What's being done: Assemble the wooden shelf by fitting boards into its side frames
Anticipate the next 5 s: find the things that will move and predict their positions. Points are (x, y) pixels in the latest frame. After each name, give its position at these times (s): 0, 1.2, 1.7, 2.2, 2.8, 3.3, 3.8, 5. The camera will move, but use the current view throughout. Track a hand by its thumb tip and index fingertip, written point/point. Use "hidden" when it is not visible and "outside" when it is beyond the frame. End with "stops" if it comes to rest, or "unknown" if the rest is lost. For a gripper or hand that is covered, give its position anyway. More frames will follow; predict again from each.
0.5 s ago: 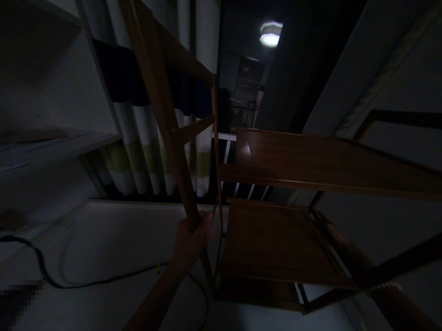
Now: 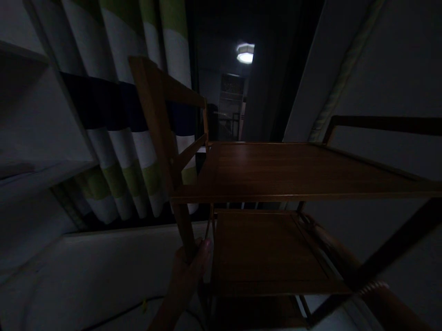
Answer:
wooden ladder-like side frame: (192, 216) (186, 225) (191, 220) (189, 222) (190, 220) (189, 223) (188, 224) (185, 224)
wooden three-tier shelf with one side frame: (276, 239) (275, 238) (273, 242) (272, 241) (275, 241) (273, 242) (271, 243) (267, 242)
left hand: (209, 242)/(202, 259) (214, 268)/(206, 234) (213, 244)/(212, 235) (215, 252)/(213, 232) (221, 258)/(212, 228) (221, 259)/(211, 231) (226, 258)/(213, 231) (222, 256)/(215, 234)

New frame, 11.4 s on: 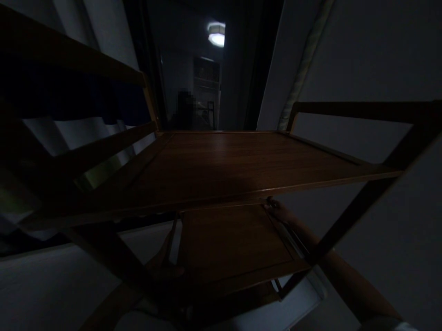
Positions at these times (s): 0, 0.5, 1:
wooden ladder-like side frame: (135, 244) (146, 234) (155, 225)

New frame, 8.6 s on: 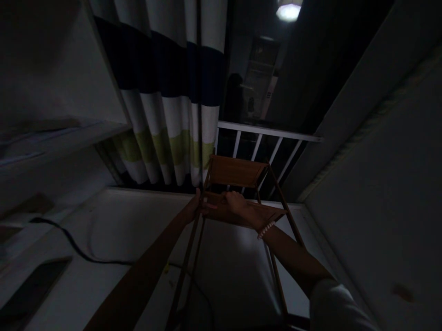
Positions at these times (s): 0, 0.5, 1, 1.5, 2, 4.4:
left hand: (202, 189)/(212, 199) (203, 192)/(204, 202) (203, 199)/(203, 201) (200, 198)/(202, 198) (204, 200)/(205, 200) (202, 202)/(199, 201)
right hand: (223, 201)/(222, 198) (223, 203)/(222, 201) (223, 205)/(219, 200) (223, 212)/(216, 207) (221, 212)/(216, 209) (288, 213)/(285, 213)

